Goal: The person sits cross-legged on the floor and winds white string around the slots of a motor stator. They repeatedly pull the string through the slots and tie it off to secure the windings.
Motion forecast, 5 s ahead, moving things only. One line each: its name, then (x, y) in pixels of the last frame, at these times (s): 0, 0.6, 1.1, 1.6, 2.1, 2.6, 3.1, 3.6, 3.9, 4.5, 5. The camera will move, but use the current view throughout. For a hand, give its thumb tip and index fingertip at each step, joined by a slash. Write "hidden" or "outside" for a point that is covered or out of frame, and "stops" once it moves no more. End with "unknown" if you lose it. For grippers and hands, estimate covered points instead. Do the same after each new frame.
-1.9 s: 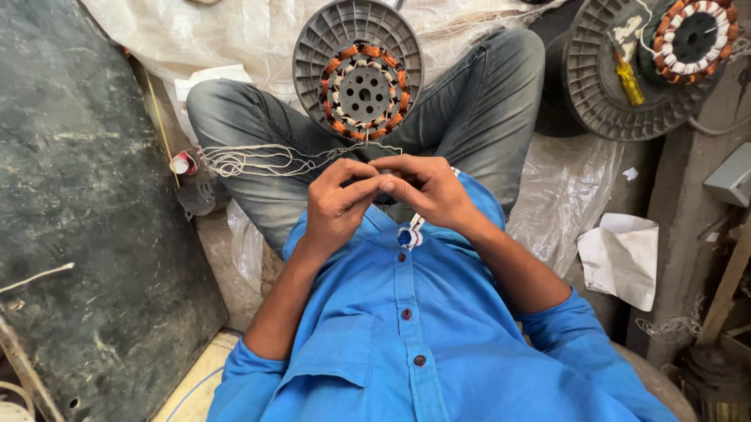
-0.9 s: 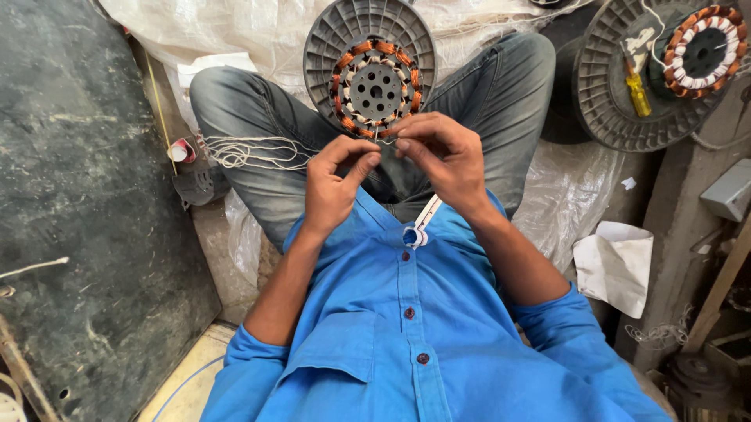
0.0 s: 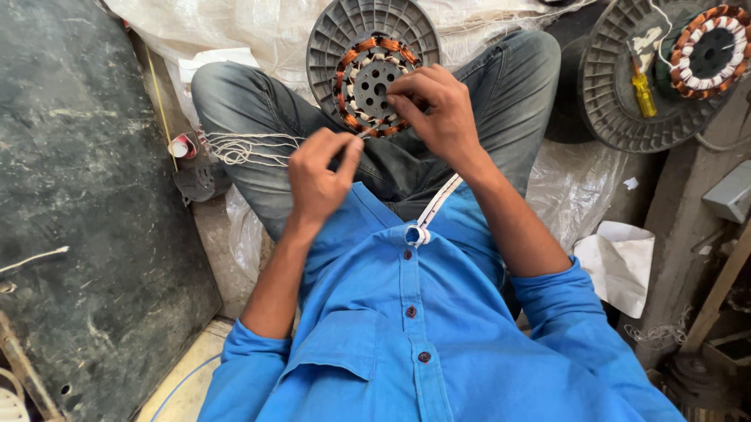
white string: (258, 149) (262, 149) (269, 156) (341, 127) (371, 128) (376, 122) (379, 119) (384, 122) (390, 111) (391, 126) (392, 128)
left hand: (359, 138)/(354, 140) (390, 139)/(389, 124) (393, 193)/(397, 191) (347, 166)/(366, 169) (364, 153)/(378, 152) (367, 146)/(372, 144) (369, 155)/(369, 148) (364, 151)/(364, 143) (384, 147)/(379, 138) (377, 153)/(377, 144) (379, 156)/(379, 144)
right hand: (389, 102)/(391, 91) (390, 107)/(389, 94) (378, 253)/(350, 246) (540, 67)/(522, 71) (424, 139)/(433, 113) (493, 71)/(520, 32) (661, 10)/outside (521, 91)/(505, 91) (486, 79)/(511, 33) (512, 86)/(509, 80) (423, 145)/(426, 136)

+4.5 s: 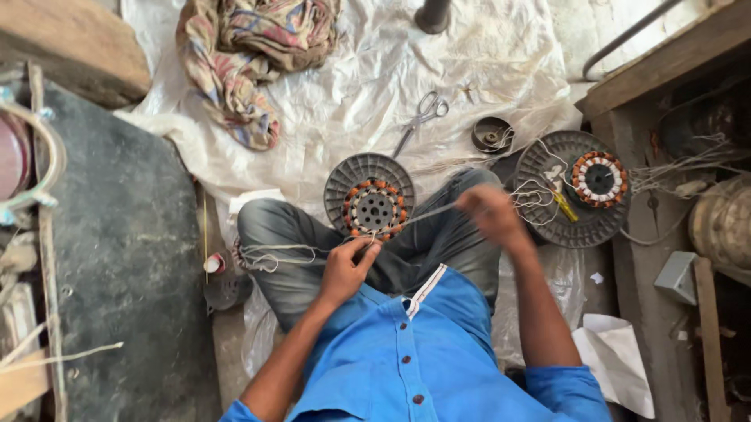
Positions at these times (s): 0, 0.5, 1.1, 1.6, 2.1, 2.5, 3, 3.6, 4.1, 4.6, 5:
white string: (387, 229) (388, 232) (396, 227) (437, 222) (496, 194) (518, 208) (510, 206) stops
left hand: (378, 245)/(378, 241) (379, 248)/(379, 241) (384, 250)/(383, 246) (384, 247)/(383, 239) (374, 248)/(375, 243) (381, 248)/(383, 241) (379, 232)/(391, 231) (382, 195)/(382, 185) (381, 238)/(384, 227) stops
right hand: (469, 205)/(465, 200) (411, 246)/(414, 240) (414, 249)/(419, 235) (466, 200)/(479, 175) (567, 159)/(581, 151) (439, 230)/(432, 230) (396, 247)/(392, 228) (399, 238)/(397, 232) (398, 243)/(395, 236) (393, 245)/(395, 240) (390, 214)/(394, 210)

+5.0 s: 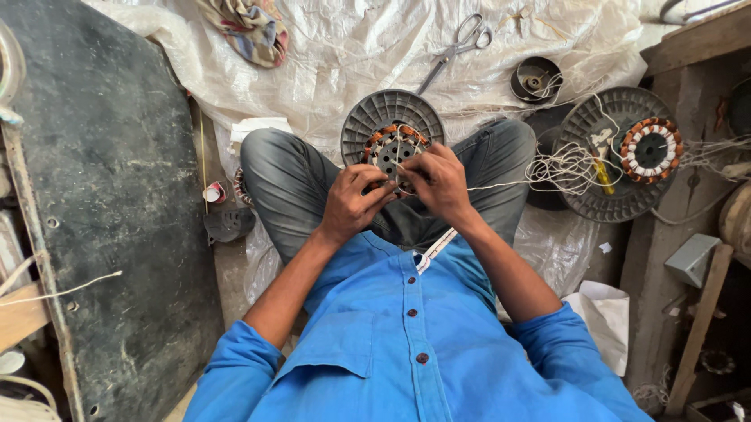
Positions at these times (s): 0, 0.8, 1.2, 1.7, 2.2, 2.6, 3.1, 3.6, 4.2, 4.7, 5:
white string: (552, 171) (554, 172) (551, 170) (558, 170) (555, 178) (561, 177) (481, 220) (475, 214) (557, 177) (554, 179) (552, 175)
left hand: (394, 198)/(394, 184) (394, 195)/(393, 179) (399, 205)/(390, 180) (397, 205)/(391, 180) (392, 205)/(392, 183) (383, 196)/(387, 176) (395, 244)/(396, 231) (380, 225)/(375, 215) (427, 237)/(430, 226) (447, 239)/(451, 204) (407, 235)/(405, 215)
right hand: (402, 172)/(407, 168) (416, 169)/(432, 153) (497, 193)/(480, 189) (417, 204)/(420, 193) (384, 242)/(375, 228) (386, 237)/(379, 223) (506, 133)/(521, 130) (515, 142)/(522, 139) (460, 204)/(457, 196) (448, 232)/(446, 224) (426, 220)/(427, 207)

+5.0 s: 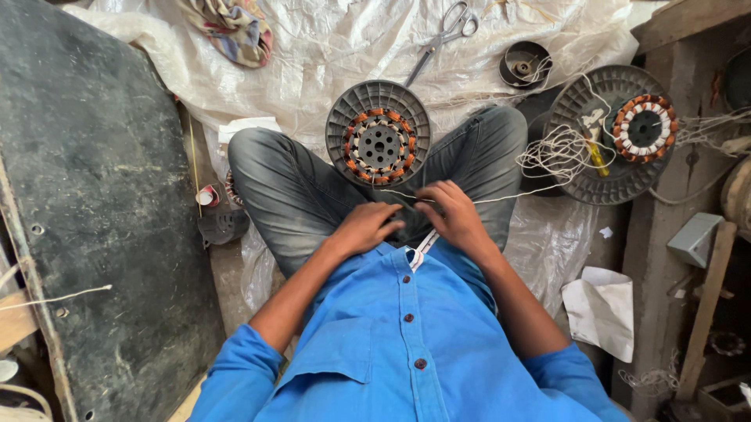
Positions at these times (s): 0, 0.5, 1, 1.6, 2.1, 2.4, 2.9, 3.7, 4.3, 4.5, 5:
white string: (546, 158) (543, 161) (461, 187) (378, 169) (349, 187) (348, 216) (392, 279) (278, 209) (263, 177) (322, 173) (262, 187)
left hand: (403, 226)/(400, 207) (396, 251)/(397, 225) (369, 234)/(371, 208) (211, 182)/(195, 171) (213, 187)/(225, 186) (276, 214)/(252, 193) (370, 283)/(375, 278) (388, 264)/(389, 230) (373, 233)/(373, 195) (272, 184)/(282, 175) (370, 226)/(371, 204)
right hand: (420, 210)/(422, 196) (381, 246)/(371, 233) (487, 178)/(486, 174) (456, 173)/(458, 165) (444, 197)/(445, 189) (423, 239)/(423, 232) (425, 291)/(425, 283) (404, 249)/(404, 240) (385, 214)/(386, 200) (430, 186)/(430, 175) (389, 219)/(388, 207)

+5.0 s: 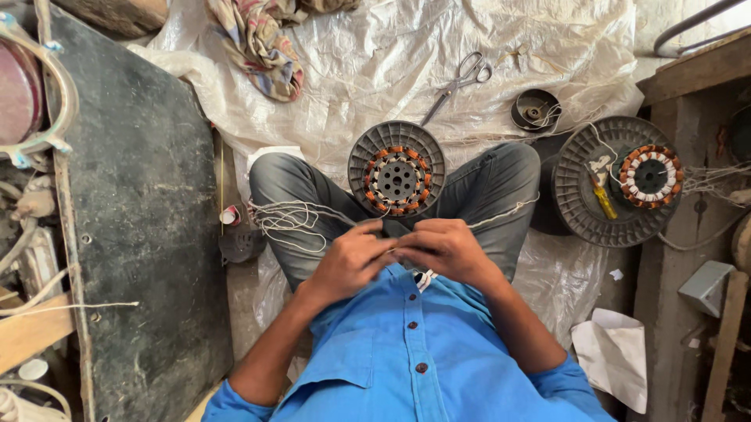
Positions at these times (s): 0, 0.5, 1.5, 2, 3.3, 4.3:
left hand: (388, 259)/(390, 239) (370, 237)/(345, 194) (396, 264)/(399, 257) (402, 282)/(398, 277) (381, 236)/(374, 218) (385, 214)/(374, 203)
right hand: (407, 253)/(406, 243) (420, 236)/(419, 227) (424, 241)/(403, 229) (502, 169)/(498, 156) (404, 227)/(406, 222) (407, 187)/(407, 180)

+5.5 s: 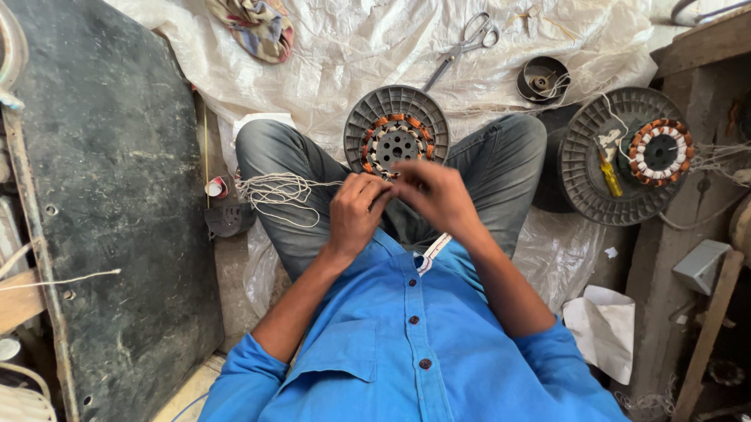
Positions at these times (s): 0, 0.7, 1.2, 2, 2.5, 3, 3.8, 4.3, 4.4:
white string: (282, 192) (295, 195) (300, 193) (338, 189) (384, 177) (392, 177) (398, 174) stops
left hand: (392, 191)/(387, 184) (407, 254)/(409, 256) (388, 198)/(392, 195) (389, 197)/(386, 192) (386, 195)/(381, 189) (381, 195)/(375, 187) stops
right hand: (392, 190)/(392, 169) (418, 233)/(407, 219) (496, 162)/(516, 139) (439, 190)/(445, 168) (495, 150)/(511, 122) (561, 121)/(564, 116) (576, 132)/(582, 126) (472, 180)/(466, 183) (554, 146)/(545, 145)

